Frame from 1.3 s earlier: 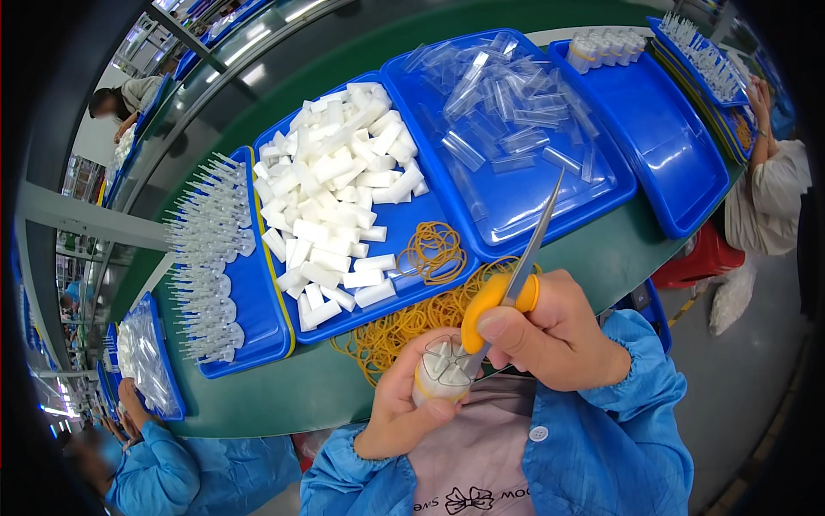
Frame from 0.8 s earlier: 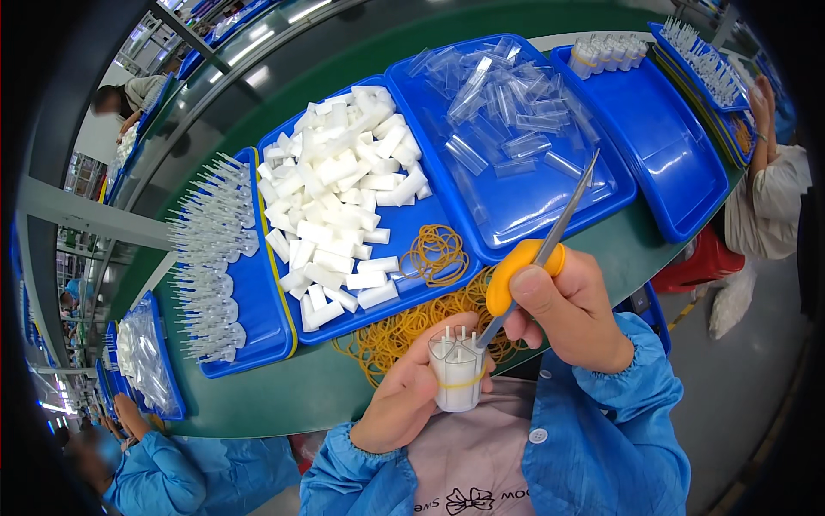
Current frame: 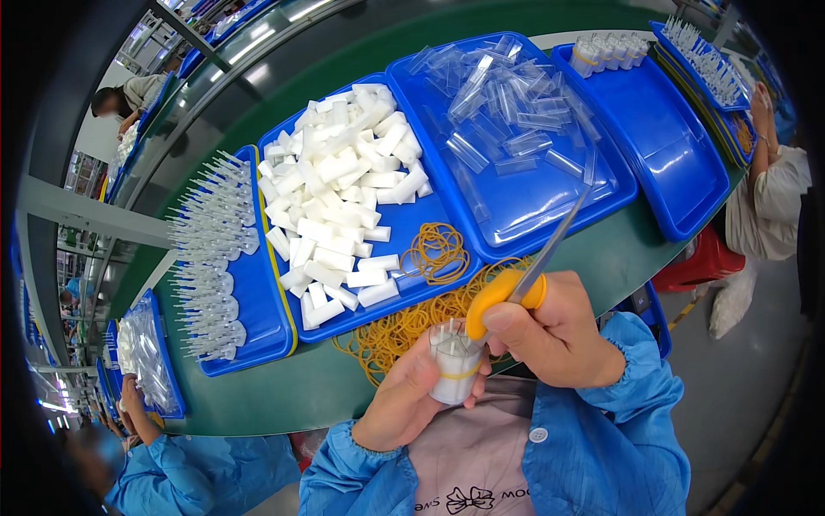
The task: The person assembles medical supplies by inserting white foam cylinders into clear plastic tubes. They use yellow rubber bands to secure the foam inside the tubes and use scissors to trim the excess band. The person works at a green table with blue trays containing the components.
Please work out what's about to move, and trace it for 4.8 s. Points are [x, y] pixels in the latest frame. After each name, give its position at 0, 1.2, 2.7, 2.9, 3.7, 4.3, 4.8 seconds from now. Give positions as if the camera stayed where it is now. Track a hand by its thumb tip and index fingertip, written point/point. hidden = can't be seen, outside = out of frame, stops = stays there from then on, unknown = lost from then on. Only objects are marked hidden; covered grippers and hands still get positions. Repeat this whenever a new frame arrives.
rubber-banded bundle of foam-filled tubes: [455, 365] [446, 352] [432, 337] [437, 340] [447, 348] [428, 342] [432, 343]
pointed metal tweezers: [536, 268] [487, 255] [600, 251] [592, 257] stops
left hand: [421, 358]/[474, 331] [435, 368]/[446, 310] [382, 314]/[452, 290] [394, 321]/[463, 300] [429, 350]/[448, 291] [432, 364]/[423, 285] [429, 362]/[427, 286]
right hand: [490, 313]/[477, 325] [456, 309]/[466, 312] [613, 250]/[615, 227] [496, 398]/[485, 287] [470, 378]/[441, 316] [459, 361]/[429, 315] [455, 360]/[424, 314]

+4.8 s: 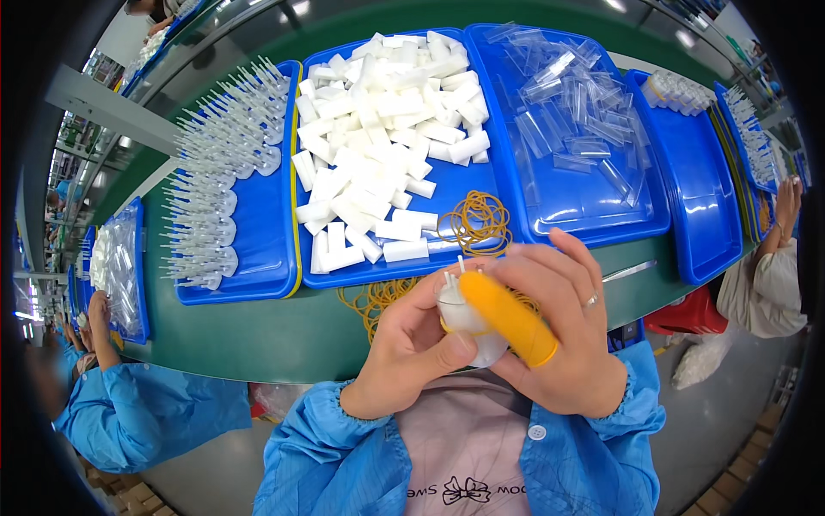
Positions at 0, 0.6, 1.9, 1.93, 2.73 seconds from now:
rubber-banded bundle of foam-filled tubes: [472, 319] [491, 320] [490, 306] [492, 306] [486, 311]
left hand: [474, 340]/[472, 256] [461, 307]/[501, 271] [481, 329]/[494, 263] [487, 340]/[493, 261] [463, 352]/[470, 266]
right hand: [485, 342]/[479, 286] [492, 370]/[502, 283] [498, 345]/[511, 270] [497, 343]/[513, 268] [483, 373]/[527, 268]

